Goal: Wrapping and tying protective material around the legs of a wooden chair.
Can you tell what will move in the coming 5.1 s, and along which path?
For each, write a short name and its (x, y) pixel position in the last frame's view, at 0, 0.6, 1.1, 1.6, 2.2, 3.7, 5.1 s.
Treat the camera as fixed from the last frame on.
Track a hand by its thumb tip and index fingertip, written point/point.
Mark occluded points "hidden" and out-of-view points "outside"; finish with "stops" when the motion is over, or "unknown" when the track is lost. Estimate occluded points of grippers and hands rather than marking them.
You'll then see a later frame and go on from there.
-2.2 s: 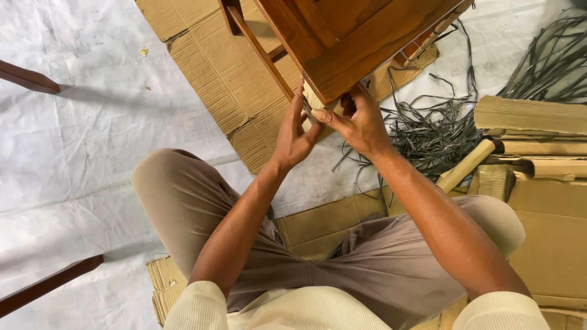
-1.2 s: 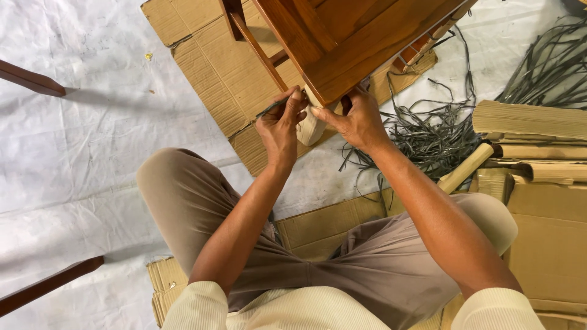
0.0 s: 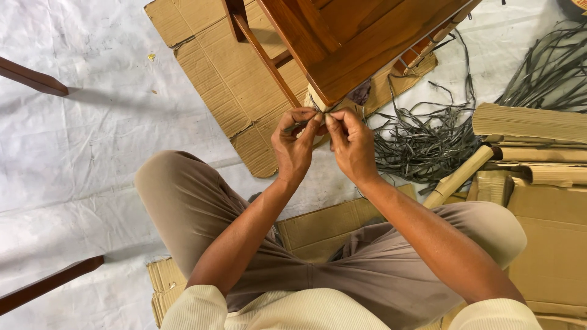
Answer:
black tie strip: (323, 111) (320, 125) (319, 126) (317, 111) (326, 112) (323, 114) (323, 119)
left hand: (316, 118)/(314, 117) (313, 125)/(314, 126) (315, 128)/(316, 128) (316, 130)/(316, 127) (314, 134)/(313, 125) (317, 115)/(322, 115) (314, 129)/(312, 127)
right hand: (327, 118)/(326, 122) (318, 140)/(319, 141) (308, 169)/(310, 167) (320, 120)/(315, 120) (333, 115)/(328, 119) (328, 123)/(330, 118) (334, 124)/(338, 122)

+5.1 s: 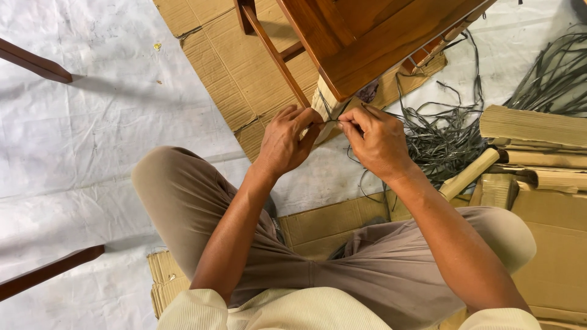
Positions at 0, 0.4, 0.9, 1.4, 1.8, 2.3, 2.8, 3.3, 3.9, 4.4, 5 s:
black tie strip: (329, 117) (332, 107) stops
left hand: (321, 127)/(318, 125) (314, 111)/(308, 113) (313, 102)/(309, 103) (323, 130)/(323, 126) (322, 123)/(322, 119) (325, 109)/(324, 115) (326, 104)/(325, 111) (323, 106)/(324, 113) (320, 112)/(319, 120) (320, 115)/(322, 113) (319, 100)/(321, 101)
right hand: (341, 123)/(345, 121) (351, 112)/(358, 110) (343, 119)/(344, 121) (336, 120)/(331, 113) (334, 119)/(331, 112) (333, 121)/(333, 115) (335, 118)/(335, 114) (332, 115)/(335, 110) (330, 119)/(328, 112) (329, 121)/(328, 117) (339, 123)/(344, 123)

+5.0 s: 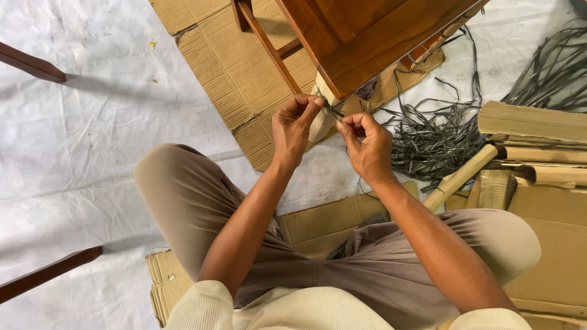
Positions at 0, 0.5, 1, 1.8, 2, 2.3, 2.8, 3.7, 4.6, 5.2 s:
black tie strip: hidden hidden hidden hidden hidden hidden (402, 132) (351, 150) (343, 121) (359, 96)
left hand: (318, 101)/(320, 101) (312, 98)/(314, 99) (312, 105)/(310, 90) (320, 142)/(314, 134) (335, 159)/(328, 150) (337, 173)/(333, 167) (335, 171)/(331, 166) (350, 149)/(350, 153) (294, 116)/(298, 119) (312, 89)/(318, 68)
right hand: (338, 123)/(343, 124) (331, 130)/(338, 132) (333, 125)/(341, 106) (337, 141)/(345, 129) (353, 152)/(361, 145) (387, 151)/(396, 148) (404, 132)/(401, 135) (356, 148)/(357, 161) (382, 134)/(384, 140) (350, 92)/(347, 95)

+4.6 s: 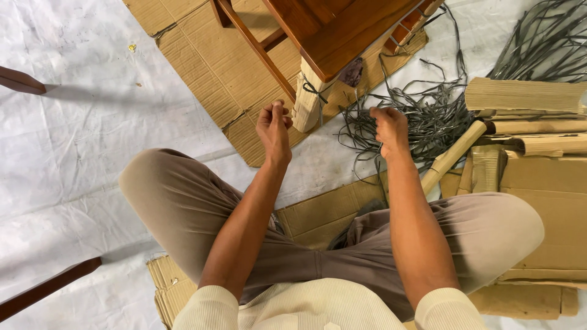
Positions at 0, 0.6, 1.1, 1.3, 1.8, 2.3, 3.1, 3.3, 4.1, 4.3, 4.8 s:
black tie strip: (328, 103) (340, 75) (296, 71) (293, 87) (310, 127) (311, 124) (313, 127) (312, 126) (314, 115) stops
left hand: (278, 102)/(283, 105) (291, 72)/(296, 49) (291, 71)/(288, 71) (287, 88)/(283, 93) (306, 111)/(307, 114) (309, 112)/(311, 117) (299, 108)/(304, 117) (301, 113)/(305, 117) (310, 116)/(312, 120) (310, 116)/(311, 119) (308, 124)/(306, 118)
right hand: (368, 112)/(371, 118) (331, 72)/(328, 76) (337, 75)/(337, 82) (343, 84)/(341, 91) (326, 114)/(322, 118) (316, 121)/(316, 131) (317, 121)/(317, 124) (316, 122)/(318, 126) (317, 132)/(318, 125) (320, 126)/(319, 118) (318, 121)/(316, 117)

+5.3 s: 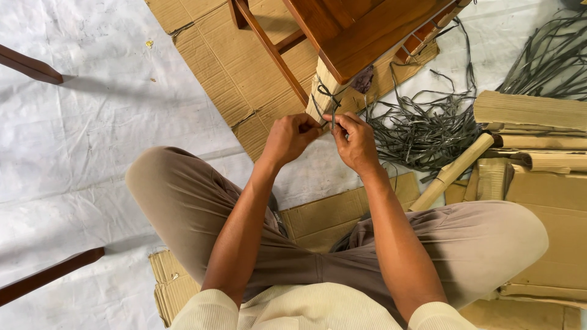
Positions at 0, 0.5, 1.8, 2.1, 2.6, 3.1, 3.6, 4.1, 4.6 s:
black tie strip: (326, 123) (325, 115) (325, 112) (325, 116) (331, 109) (331, 112) (330, 114) stops
left hand: (320, 131)/(317, 128) (309, 107)/(315, 115) (318, 121)/(321, 110) (320, 120)/(317, 117) (314, 113)/(308, 115) (311, 115)/(314, 110) (310, 122)/(319, 116) (305, 116)/(316, 112) (305, 116)/(315, 111)
right hand: (334, 125)/(325, 115) (328, 121)/(331, 118) (328, 121)/(329, 116) (330, 123)/(328, 115) (343, 110)/(349, 112) (346, 114)/(350, 111) (336, 125)/(337, 119) (336, 125)/(329, 121) (333, 125)/(323, 122)

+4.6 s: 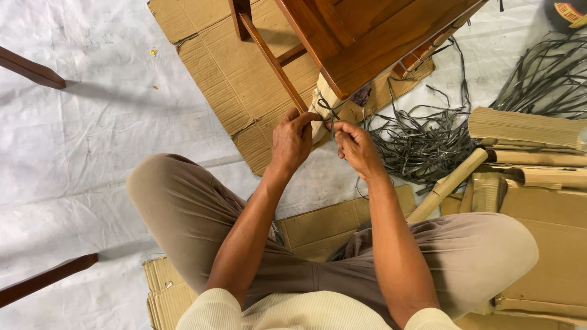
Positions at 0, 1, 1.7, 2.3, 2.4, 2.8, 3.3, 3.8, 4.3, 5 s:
left hand: (309, 122)/(318, 118) (311, 123)/(319, 117) (319, 134)/(319, 130) (326, 131)/(320, 132) (319, 117)/(318, 123) (317, 122)/(314, 123) (318, 119)/(316, 121) (316, 118)/(315, 120) (317, 116)/(315, 123) (319, 121)/(317, 118)
right hand: (335, 132)/(325, 128) (328, 127)/(329, 132) (333, 127)/(329, 121) (325, 131)/(326, 126) (324, 130)/(325, 126) (324, 132)/(324, 125) (325, 125)/(330, 126) stops

